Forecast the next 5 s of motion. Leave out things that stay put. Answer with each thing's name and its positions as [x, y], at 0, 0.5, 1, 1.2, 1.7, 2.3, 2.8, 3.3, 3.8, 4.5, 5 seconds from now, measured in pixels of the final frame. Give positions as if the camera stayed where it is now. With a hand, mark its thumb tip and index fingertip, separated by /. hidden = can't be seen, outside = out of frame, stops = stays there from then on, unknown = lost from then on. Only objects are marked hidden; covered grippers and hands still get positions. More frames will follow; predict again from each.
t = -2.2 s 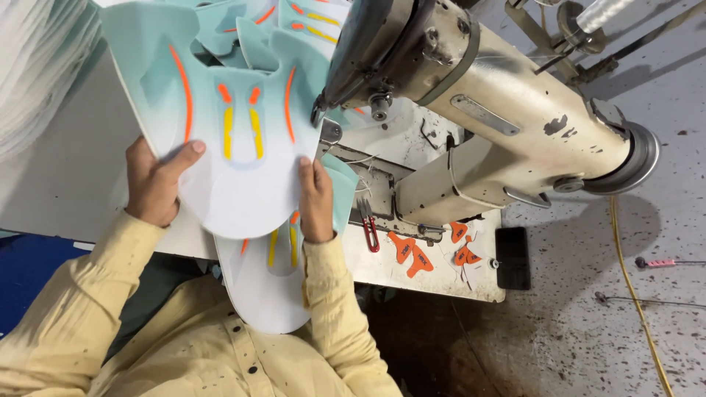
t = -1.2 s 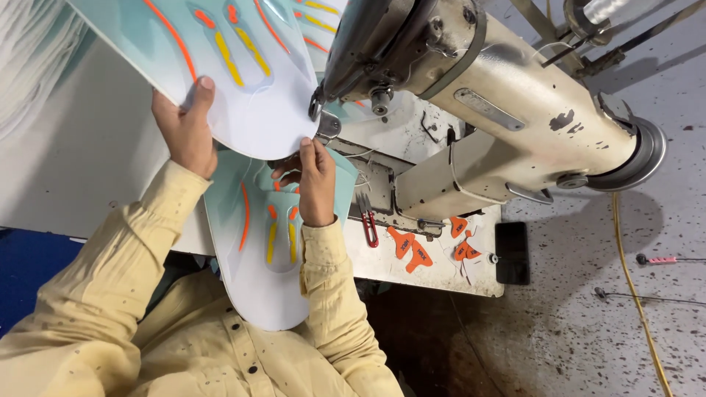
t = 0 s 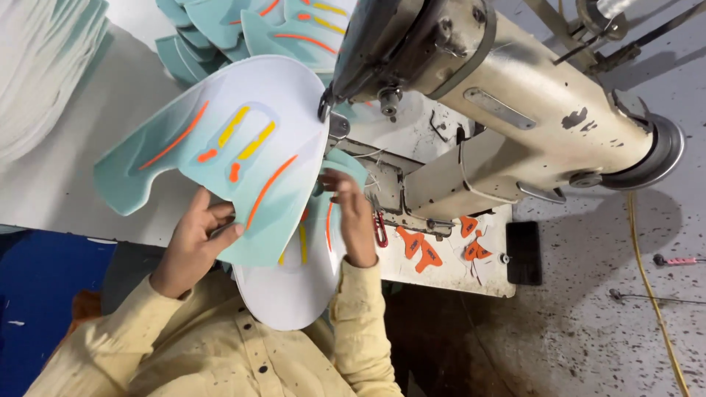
teal and white shoe upper: [237, 143] [239, 101] [254, 51] [257, 38] [281, 14] [292, 43] stops
teal and white shoe upper: [298, 259] [298, 259] [298, 259] [298, 259] [298, 259] [298, 238] [296, 233] [285, 219] [247, 235] [217, 202] [224, 197]
left hand: [244, 229]/[236, 181] [256, 179]/[236, 129] [276, 128]/[249, 75] [282, 110]/[255, 60] [292, 85]/[264, 36] [277, 236]/[267, 211] [237, 281]/[224, 250] [252, 281]/[223, 233] [216, 312]/[218, 275] [198, 290]/[200, 261] [199, 257]/[203, 226]
right hand: [343, 181]/[329, 171] [314, 152]/[304, 163] [304, 170]/[293, 177] [396, 186]/[415, 158] [481, 198]/[510, 188] [336, 219]/[341, 213] [452, 345]/[464, 337] [324, 267]/[338, 248] [341, 193]/[331, 186] [317, 139]/[309, 157] [481, 208]/[510, 192]

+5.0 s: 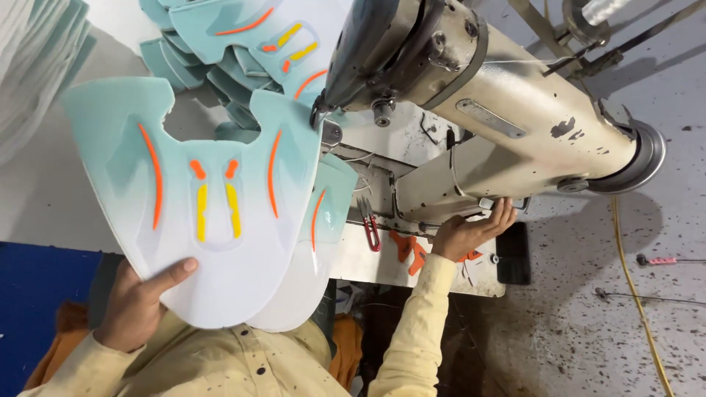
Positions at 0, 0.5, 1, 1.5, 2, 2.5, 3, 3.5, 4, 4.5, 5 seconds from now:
teal and white shoe upper: [285, 50] [277, 27] [266, 34] stops
teal and white shoe upper: [215, 204] [212, 194] [203, 198] [214, 164] [232, 113] [235, 73] [204, 79] [198, 134] [212, 151] [227, 135] [240, 88]
left hand: [190, 266]/[194, 233] [195, 265]/[190, 242] [163, 239]/[160, 213] [182, 203]/[182, 177] [203, 147]/[191, 120] [217, 106]/[194, 78] [210, 132]/[198, 115] [152, 175]/[169, 149] [190, 228]/[191, 171] [245, 218]/[214, 160] [259, 160]/[220, 102]
right hand: [472, 213]/[500, 199] [331, 102]/[336, 85] [320, 188]/[299, 181] [299, 163]/[286, 163] [290, 176]/[279, 170] [297, 147]/[277, 155] [297, 148]/[278, 157] [289, 162]/[279, 157] [294, 160]/[282, 151] [297, 162]/[290, 147] [292, 174]/[279, 167]

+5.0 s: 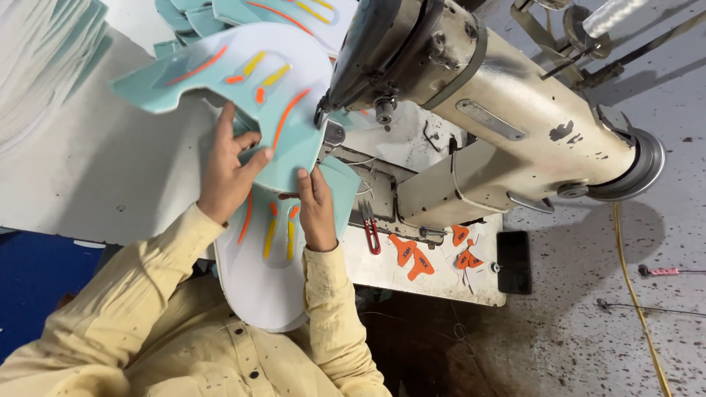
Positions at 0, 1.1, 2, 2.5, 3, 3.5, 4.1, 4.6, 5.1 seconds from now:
teal and white shoe upper: [254, 83] [272, 53] [265, 49] [265, 49] [265, 49] [265, 49] [283, 50] [301, 27] [301, 27]
teal and white shoe upper: [276, 237] [276, 237] [262, 231] [228, 219] [202, 198] [226, 198] [235, 209] [229, 205] [244, 186]
left hand: [271, 153]/[235, 96] [282, 108]/[252, 65] [217, 283]/[221, 256] [187, 279]/[187, 245] [179, 239]/[187, 223] [189, 246]/[193, 224] [202, 252]/[200, 232] [188, 235]/[189, 219] [189, 216]/[189, 197]
right hand: [302, 168]/[290, 161] [483, 222]/[522, 198] [351, 202]/[342, 190] [314, 154]/[302, 162] [493, 184]/[524, 168] [461, 186]/[494, 171] [324, 75]/[328, 62] [382, 153]/[352, 153] [366, 212]/[356, 194]

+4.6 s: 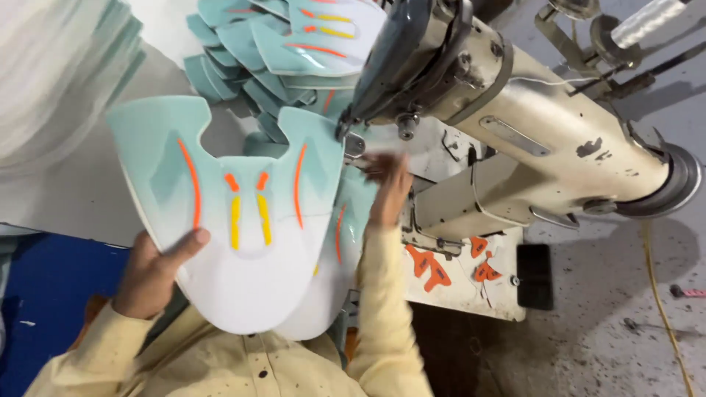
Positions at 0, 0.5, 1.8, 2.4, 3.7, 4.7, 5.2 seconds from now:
teal and white shoe upper: [245, 212] [248, 195] [273, 87] [246, 71] [252, 137] [278, 67] [295, 34]
left hand: [205, 235]/[207, 218] [206, 217]/[207, 197] [239, 98]/[234, 81] [229, 108]/[213, 83] [262, 216]/[244, 163] [298, 130]/[262, 74] [308, 96]/[275, 45]
right hand: [400, 157]/[370, 157] [382, 217]/[372, 197] [328, 159]/[307, 161] [329, 154]/[312, 161] [329, 160]/[318, 153] [331, 166]/[312, 175] [508, 212]/[552, 192]

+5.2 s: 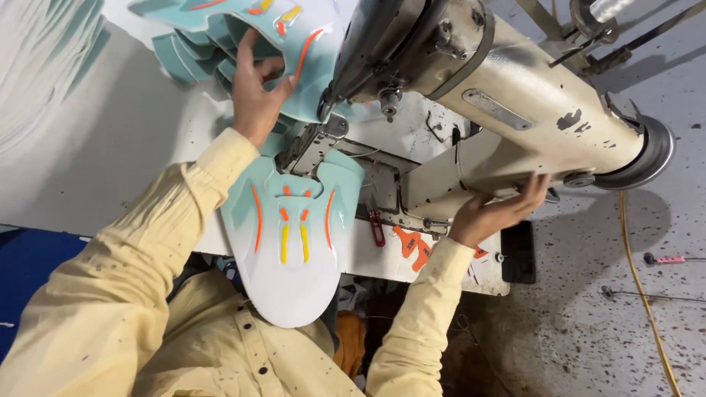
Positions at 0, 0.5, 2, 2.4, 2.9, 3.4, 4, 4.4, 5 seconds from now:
teal and white shoe upper: [276, 18] [280, 38] [280, 38] [280, 38] [297, 26] [290, 19] stops
teal and white shoe upper: [292, 234] [292, 234] [229, 185] [230, 188] [226, 192] [208, 186] [242, 128] [257, 92] [258, 49]
left hand: [292, 83]/[255, 30] [237, 196]/[201, 164] [194, 244]/[191, 214] [196, 247]/[192, 216] [202, 250]/[188, 220] [178, 221]/[173, 193] [205, 160]/[201, 134] [220, 118]/[210, 97] [230, 81]/[216, 59]
right hand: [494, 195]/[536, 172] [356, 237]/[382, 219] [422, 170]/[428, 153] [474, 209]/[512, 186] [350, 82]/[351, 79] [312, 196]/[296, 200] [323, 140]/[311, 157] [305, 172]/[289, 171] [314, 134]/[295, 146]

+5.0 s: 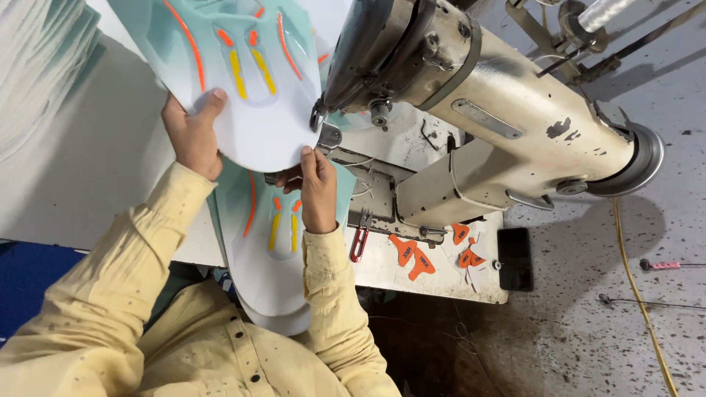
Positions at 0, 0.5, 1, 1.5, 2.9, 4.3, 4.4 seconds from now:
teal and white shoe upper: [248, 68] [209, 98] [223, 163] [233, 143] [269, 31] [265, 58] [265, 58]
teal and white shoe upper: [278, 234] [278, 234] [278, 234] [278, 234] [278, 234] [232, 252] [222, 261]
left hand: [224, 95]/[209, 74] [222, 154]/[217, 136] [141, 203]/[190, 177] [248, 225]/[225, 167] [289, 93]/[257, 44] [187, 316]/[194, 272] [175, 318]/[191, 279]
right hand: [308, 146]/[289, 158] [305, 158]/[287, 164] [310, 159]/[296, 154] [316, 156]/[301, 157] [495, 207]/[522, 188] [330, 198]/[324, 184] [328, 206]/[339, 174]

